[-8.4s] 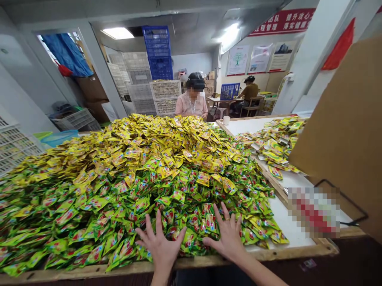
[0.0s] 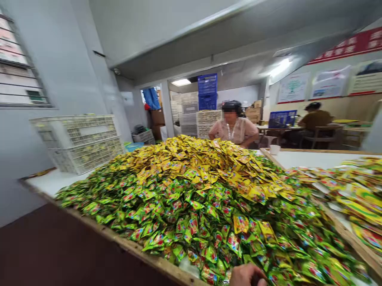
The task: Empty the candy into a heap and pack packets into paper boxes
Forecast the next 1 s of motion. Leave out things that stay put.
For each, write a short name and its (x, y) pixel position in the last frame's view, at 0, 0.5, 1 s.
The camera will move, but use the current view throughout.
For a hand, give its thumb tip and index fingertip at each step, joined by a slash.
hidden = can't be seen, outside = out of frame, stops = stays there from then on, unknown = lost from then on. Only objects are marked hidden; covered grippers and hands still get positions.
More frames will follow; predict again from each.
left hand: outside (226, 279)/(219, 260) unknown

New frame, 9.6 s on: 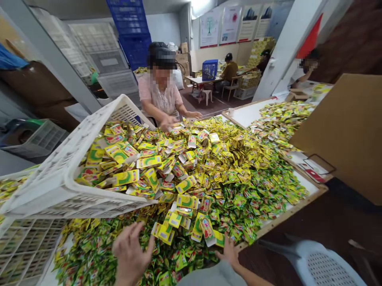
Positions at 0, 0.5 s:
left hand: (149, 234)/(142, 224) (203, 272)/(205, 246)

